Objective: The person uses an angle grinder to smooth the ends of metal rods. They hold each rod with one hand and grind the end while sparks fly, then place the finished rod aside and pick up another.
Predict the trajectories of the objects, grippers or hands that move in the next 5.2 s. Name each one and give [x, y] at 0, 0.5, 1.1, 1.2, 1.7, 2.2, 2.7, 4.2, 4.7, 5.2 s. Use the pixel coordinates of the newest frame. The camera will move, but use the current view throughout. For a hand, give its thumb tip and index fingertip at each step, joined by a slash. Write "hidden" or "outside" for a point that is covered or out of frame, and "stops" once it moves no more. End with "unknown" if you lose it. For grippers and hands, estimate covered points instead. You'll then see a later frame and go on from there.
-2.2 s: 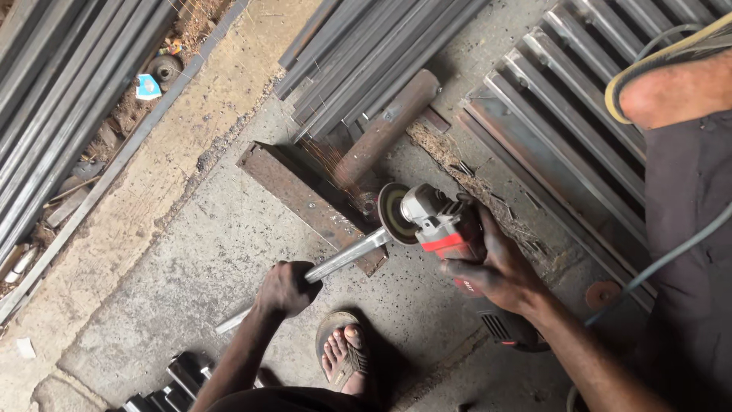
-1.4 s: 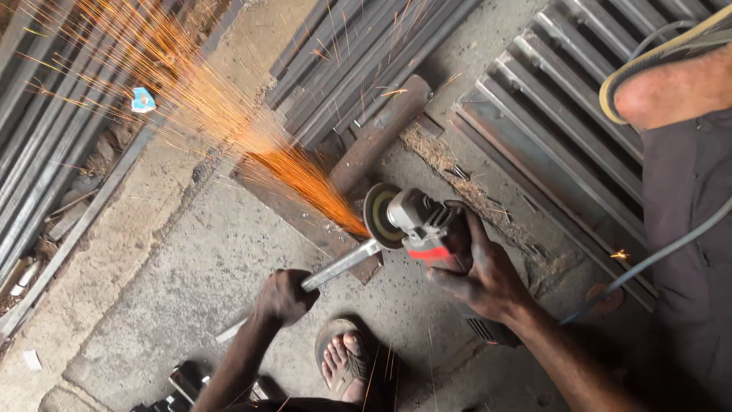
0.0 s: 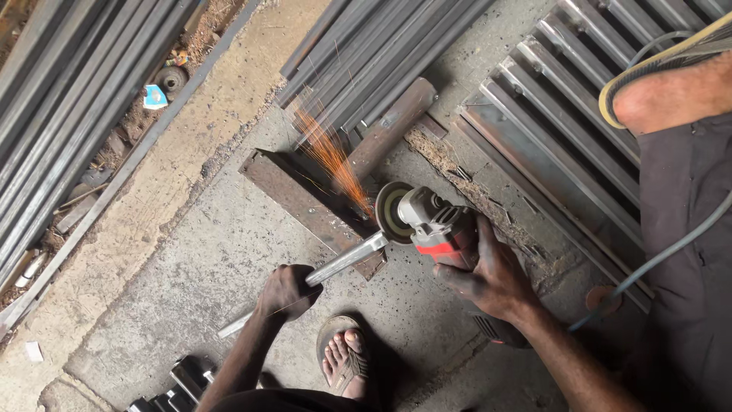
red and grey angle grinder: [444, 240] [437, 242] [448, 265] [437, 263] [438, 262] [467, 274] [448, 267] [459, 274] [400, 292] [391, 295]
square metal rod: [304, 283] [304, 283] [311, 271] [310, 271] [306, 275] [301, 270] [306, 271] [299, 269] [303, 274] [303, 274]
left hand: [310, 288]/[312, 289] [316, 287]/[316, 285] [321, 278]/[315, 269] [322, 277]/[317, 270] [320, 273]/[314, 273] [318, 261]/[311, 265] [324, 270]/[319, 269] [320, 258]/[319, 266] stops
right hand: [440, 271]/[464, 215] [438, 275]/[460, 213] [436, 303]/[481, 224] [426, 300]/[469, 219] [429, 303]/[465, 223] [459, 310]/[493, 237] [438, 304]/[468, 228] [449, 308]/[486, 238] [407, 323]/[421, 261] [400, 324]/[411, 259]

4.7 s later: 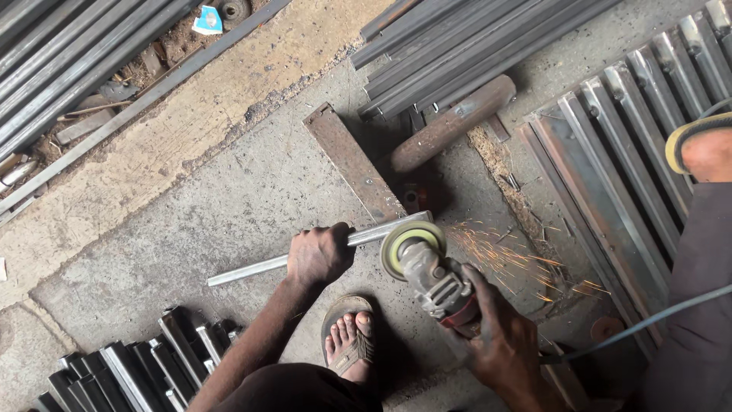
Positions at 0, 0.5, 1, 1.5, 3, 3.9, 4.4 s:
red and grey angle grinder: [441, 288] [430, 289] [468, 294] [456, 287] [437, 282] [513, 292] [527, 294]
square metal rod: [320, 248] [319, 249] [321, 245] [319, 240] [318, 239] [315, 226] [305, 228]
left hand: [347, 235]/[342, 241] [343, 237]/[339, 241] [343, 242]/[341, 247] [347, 236]/[341, 244] [347, 223]/[340, 226] [340, 232]/[322, 214] [323, 230]/[313, 220]
right hand: [442, 321]/[472, 261] [435, 320]/[459, 257] [464, 322]/[502, 268] [458, 322]/[491, 267] [438, 315]/[465, 264] [501, 323]/[553, 272] [510, 327]/[569, 259]

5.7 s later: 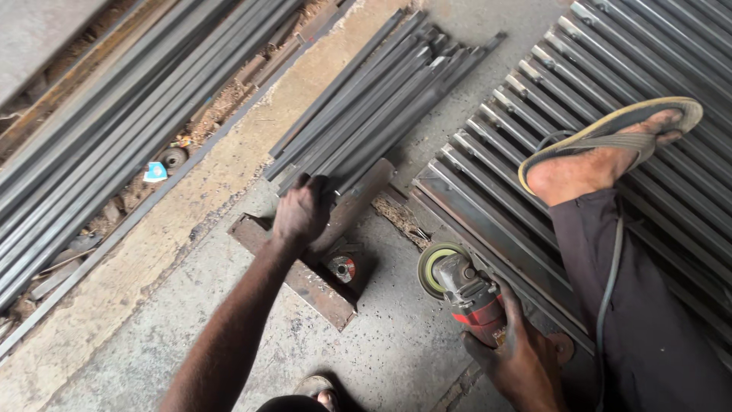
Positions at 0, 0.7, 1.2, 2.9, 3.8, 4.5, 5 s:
red and grey angle grinder: [472, 301] [475, 295] [478, 296] [456, 306] [484, 306] [502, 292] [500, 310]
square metal rod: hidden hidden hidden hidden outside outside [296, 338]
left hand: [329, 192]/[332, 178] [343, 146]/[344, 141] [309, 164]/[329, 139] outside outside [229, 385]/[240, 370] [304, 324]/[302, 312]
right hand: [464, 338]/[505, 278] [471, 333]/[512, 274] [473, 335]/[514, 273] [449, 348]/[470, 297] [470, 337]/[490, 297] [491, 336]/[522, 286] [486, 354]/[527, 294]

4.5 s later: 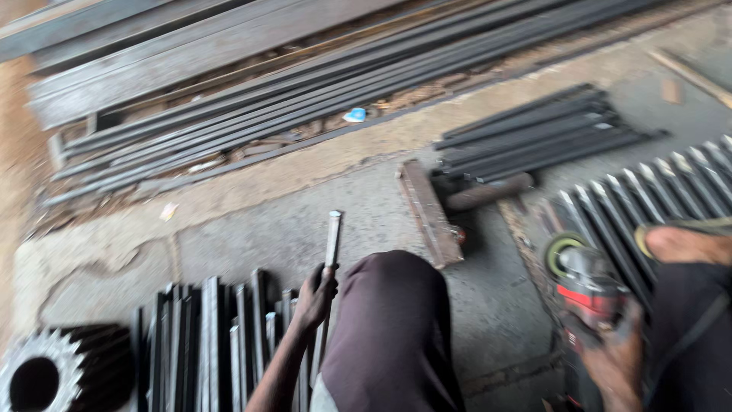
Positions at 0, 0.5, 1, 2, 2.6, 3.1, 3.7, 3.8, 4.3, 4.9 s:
red and grey angle grinder: [589, 288] [590, 290] [587, 287] [576, 297] [519, 276] [498, 254] [499, 258] [499, 259] [507, 260] [532, 296]
square metal rod: [325, 292] [393, 264] [405, 269] [412, 275] [404, 270] [391, 265] [391, 265] [391, 265] [391, 265] [395, 277]
left hand: [330, 271]/[335, 270] [400, 260]/[397, 255] [389, 268]/[385, 259] [406, 287]/[404, 262] [405, 284]/[411, 262] [511, 275]/[521, 286] [512, 280]/[522, 291] [513, 280]/[525, 295] [518, 283]/[527, 296] [398, 286]/[403, 258]
right hand: [567, 317]/[607, 293] [567, 315]/[616, 288] [567, 317]/[616, 286] [557, 326]/[611, 291] [507, 305]/[556, 265] [509, 293]/[524, 228] [510, 290]/[523, 228] [512, 296]/[523, 235] [512, 292]/[529, 234] [520, 325]/[566, 279]

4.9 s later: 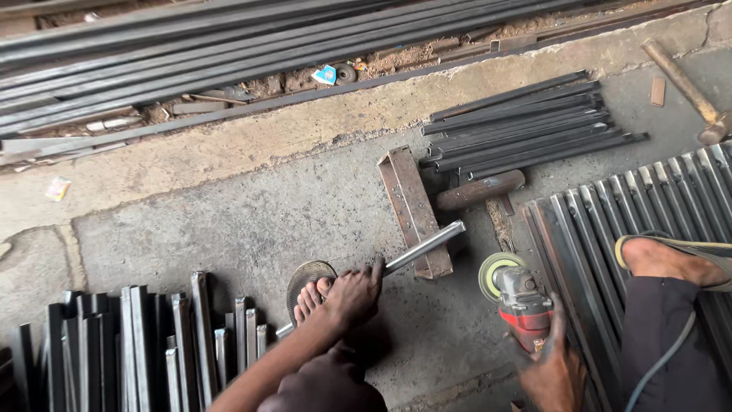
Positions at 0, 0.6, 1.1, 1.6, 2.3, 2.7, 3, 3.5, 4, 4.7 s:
red and grey angle grinder: [522, 307] [532, 333] [516, 314] [516, 311] [514, 295] [506, 290] [517, 291] [509, 279] [514, 278] [507, 284]
square metal rod: [373, 278] [381, 265] stops
left hand: [373, 283]/[380, 252] [378, 267]/[378, 255] [386, 275]/[387, 262] [372, 336]/[361, 322] [535, 336]/[508, 329] [520, 327]/[521, 324] [529, 328]/[519, 327] [524, 306]/[520, 300] [530, 308]/[521, 308] [529, 307]/[519, 299]
right hand: [507, 336]/[559, 293] [517, 366]/[571, 320] [502, 344]/[552, 302] [503, 337]/[553, 294] [507, 328]/[551, 275] [509, 328]/[538, 263] [526, 339]/[548, 269] [518, 311]/[543, 260] [512, 310]/[546, 257] [513, 318]/[539, 266]

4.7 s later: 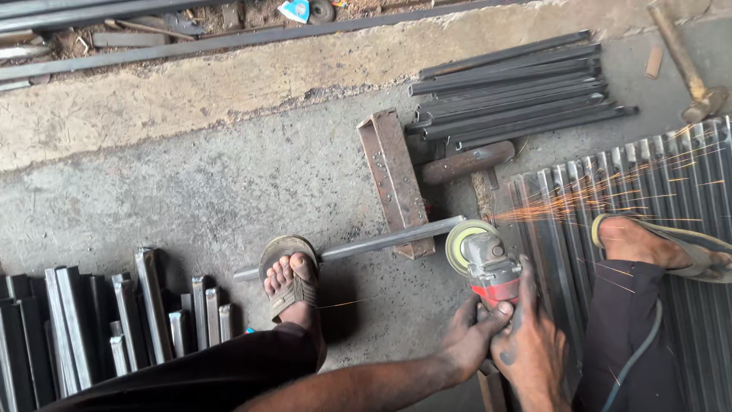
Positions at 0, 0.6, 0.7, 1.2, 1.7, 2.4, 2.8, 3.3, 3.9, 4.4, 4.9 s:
red and grey angle grinder: [491, 274] [493, 272] [490, 273] [508, 307] [540, 350] [517, 320] [514, 284] [497, 284] [495, 274] stops
square metal rod: [350, 248] [350, 248] [350, 248] [350, 248] [350, 267] [364, 260] [356, 254] stops
left hand: [513, 302]/[498, 287] [508, 305]/[494, 301] [507, 307]/[497, 300] [525, 338]/[502, 342] [369, 268]/[367, 260] [380, 259]/[385, 237] [508, 343]/[486, 316] [524, 322]/[497, 301] [519, 315]/[492, 303] [523, 317]/[494, 289] [515, 316]/[491, 292]
right hand: [494, 312]/[530, 259] [505, 319]/[532, 254] [501, 316]/[528, 257] [513, 336]/[550, 292] [519, 382]/[585, 344] [501, 355]/[554, 317] [495, 317]/[551, 281] [496, 319]/[533, 277] [503, 317]/[536, 270] [497, 315]/[532, 273] [487, 305]/[530, 270]

